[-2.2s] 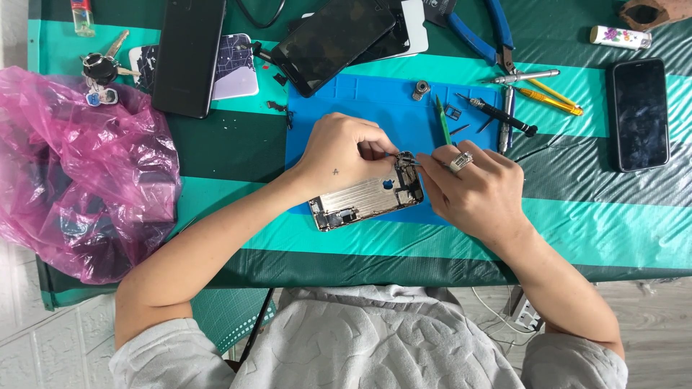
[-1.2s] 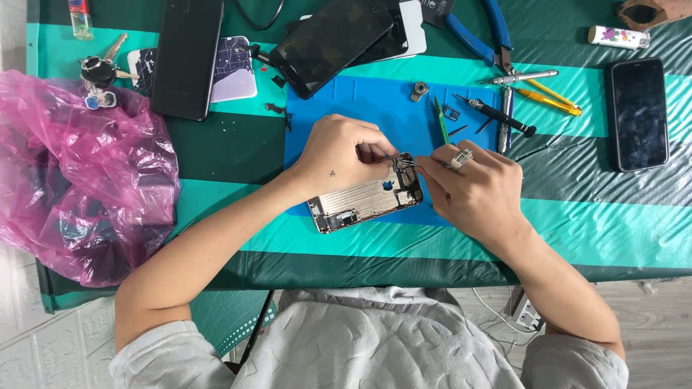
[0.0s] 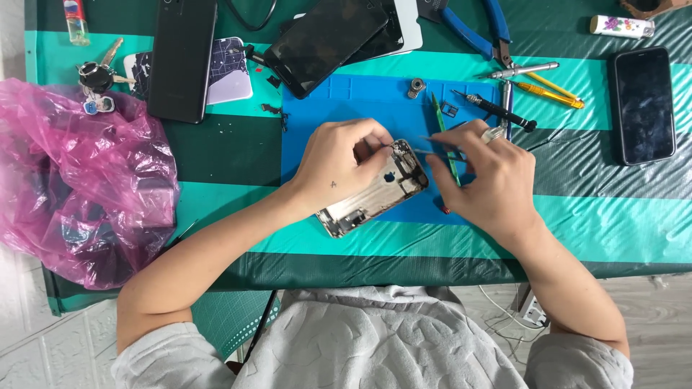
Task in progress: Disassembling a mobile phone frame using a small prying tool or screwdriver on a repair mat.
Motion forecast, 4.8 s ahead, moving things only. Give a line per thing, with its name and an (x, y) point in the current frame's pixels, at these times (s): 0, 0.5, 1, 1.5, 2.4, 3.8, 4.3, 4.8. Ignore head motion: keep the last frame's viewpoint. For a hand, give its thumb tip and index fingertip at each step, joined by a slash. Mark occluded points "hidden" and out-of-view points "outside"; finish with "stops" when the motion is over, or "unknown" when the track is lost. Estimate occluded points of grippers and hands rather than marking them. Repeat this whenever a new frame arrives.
silver phone frame: (372, 190) (367, 208) (369, 211) (373, 211) (372, 214) (357, 179) stops
metal tweezers: (446, 151) (447, 164) (432, 179) (432, 179) (433, 172) (456, 230) (448, 239) (438, 245)
left hand: (389, 152)/(389, 147) (399, 168)/(395, 175) (398, 173)/(400, 173) (393, 171)/(390, 177) (391, 174)/(388, 184) (391, 198)/(394, 193) (392, 206)/(387, 196) (392, 207)/(384, 196)
right hand: (432, 154)/(435, 140) (415, 180)/(414, 172) (413, 172)/(409, 170) (415, 175)/(412, 169) (413, 182)/(407, 172) (416, 195)/(419, 193) (416, 206)/(414, 203) (413, 206)/(415, 200)

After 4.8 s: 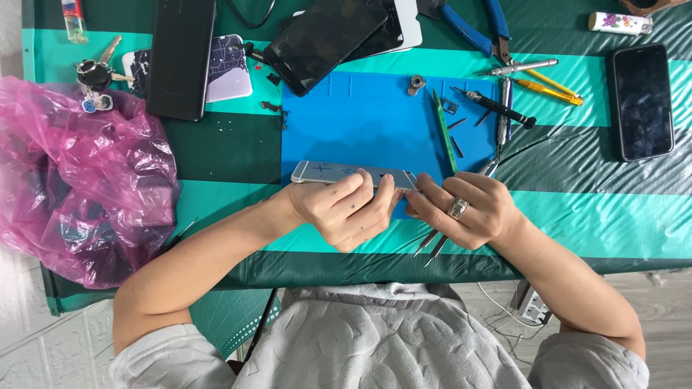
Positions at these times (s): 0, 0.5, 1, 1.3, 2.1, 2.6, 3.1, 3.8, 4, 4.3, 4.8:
metal tweezers: (436, 242) (457, 222) (408, 236) (410, 229) (437, 225) (424, 225) (433, 223) stops
left hand: (390, 204)/(381, 194) (394, 204)/(386, 193) (397, 225)/(385, 204) (396, 224)/(384, 206) (390, 197)/(385, 187) (388, 190)/(389, 178) (391, 196)/(387, 184) (394, 202)/(385, 187) (395, 200)/(387, 186) (391, 195)/(388, 183) (392, 193)/(389, 183)
right hand: (411, 204)/(413, 197) (411, 190)/(411, 192) (415, 206)/(421, 204) (411, 210)/(423, 201) (411, 196)/(412, 187) (417, 182)/(416, 177) (410, 188)/(413, 185) (405, 183)/(410, 189) (408, 180)/(412, 187) (409, 182)/(414, 186) (411, 188)/(413, 193)

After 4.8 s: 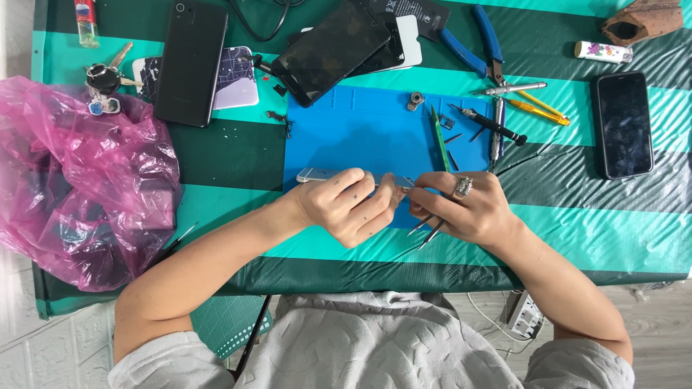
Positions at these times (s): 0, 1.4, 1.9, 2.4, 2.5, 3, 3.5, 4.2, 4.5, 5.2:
silver phone frame: (355, 177) (368, 167) (360, 190) (353, 190) (354, 190) (336, 189) (336, 197) (332, 198) (333, 199) (345, 200)
metal tweezers: (430, 229) (480, 185) (479, 143) (488, 133) (484, 138) stops
black precision screwdriver: (490, 124) (490, 124) (490, 124) (490, 124) (490, 124) (490, 124) (490, 124) (490, 124) (498, 122) (475, 163)
silver screwdriver with red cap: (460, 203) (460, 203) (460, 203) (460, 203) (460, 203) (471, 191) (548, 158) (544, 125) (543, 129) (538, 141)
left hand: (395, 200)/(391, 191) (406, 171)/(402, 162) (386, 155)/(384, 144) (385, 149)/(388, 153) (385, 151)/(388, 158) (367, 147)/(372, 149) (363, 159)/(366, 158) (361, 160)/(360, 162) (361, 160)/(362, 162) (361, 155)/(362, 157)
right hand: (412, 197)/(413, 202) (416, 181)/(435, 163) (459, 147)/(467, 129) (489, 140)/(490, 118) (484, 145)/(487, 122) (470, 213)/(455, 198) (508, 169)/(508, 172) (544, 132)/(522, 110) (493, 133)/(494, 112) (462, 168)/(455, 165)

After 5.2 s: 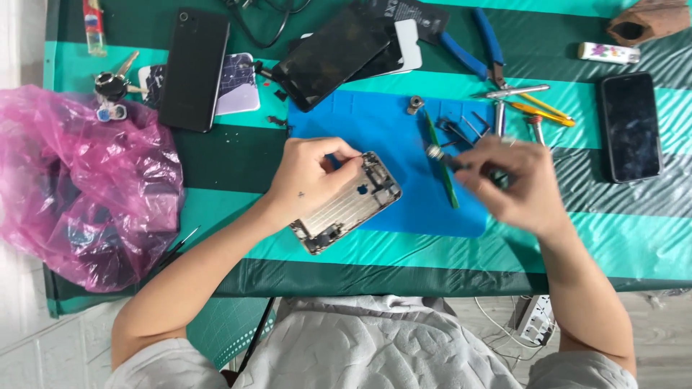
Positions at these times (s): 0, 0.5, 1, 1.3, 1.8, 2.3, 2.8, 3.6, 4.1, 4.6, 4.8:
black precision screwdriver: (470, 168) (418, 188) stops
right hand: (461, 171)/(454, 168) (413, 187)/(415, 183) (409, 191)/(412, 187) (409, 189)/(412, 185) (408, 189)/(411, 183) (410, 190)/(413, 183) (410, 190)/(413, 184) stops

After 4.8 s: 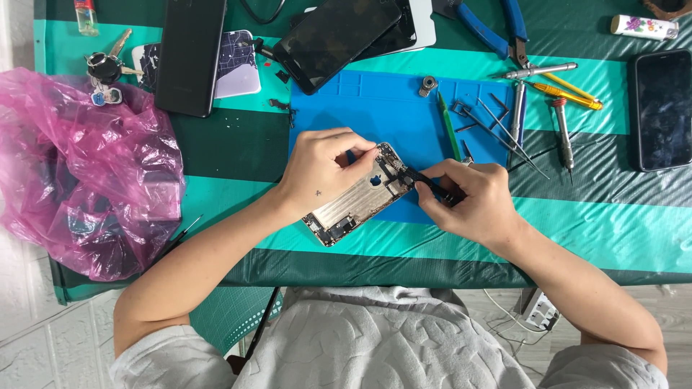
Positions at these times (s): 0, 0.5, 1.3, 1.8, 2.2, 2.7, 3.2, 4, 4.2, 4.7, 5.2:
black precision screwdriver: (428, 182) (429, 180) (436, 169) (429, 178) (430, 177) (430, 178) stops
left hand: (376, 146)/(377, 151) (376, 146)/(375, 153) (371, 146)/(370, 154) (388, 163)/(389, 156) (386, 162)/(384, 160) (382, 158)/(379, 167) (382, 160)/(377, 170) stops
right hand: (418, 180)/(423, 178) (421, 177)/(425, 176) (437, 168)/(436, 171) (433, 179)/(431, 179) (435, 179)/(432, 179) (433, 179)/(434, 180) (427, 180)/(431, 181) stops

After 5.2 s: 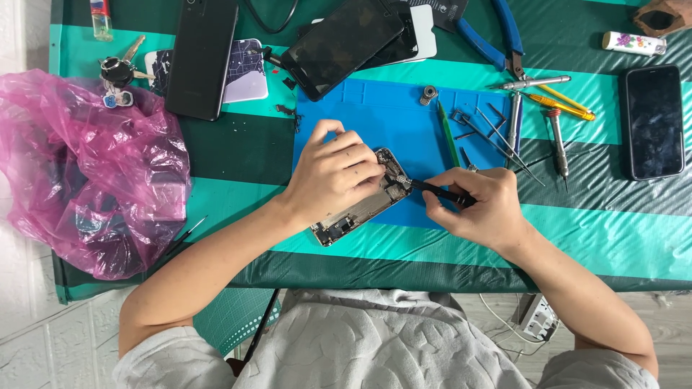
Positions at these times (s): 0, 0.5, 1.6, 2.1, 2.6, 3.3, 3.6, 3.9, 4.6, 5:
black precision screwdriver: (431, 188) (430, 186) (450, 172) (454, 171) (456, 173) (438, 175) (433, 176) (431, 180) stops
right hand: (427, 187)/(432, 186) (426, 188)/(427, 181) (441, 172)/(438, 162) (443, 172)/(441, 160) (442, 172)/(441, 169) (433, 174)/(429, 166) (430, 176)/(428, 170) (421, 178)/(424, 172) (418, 178)/(417, 169) (417, 176)/(417, 168)

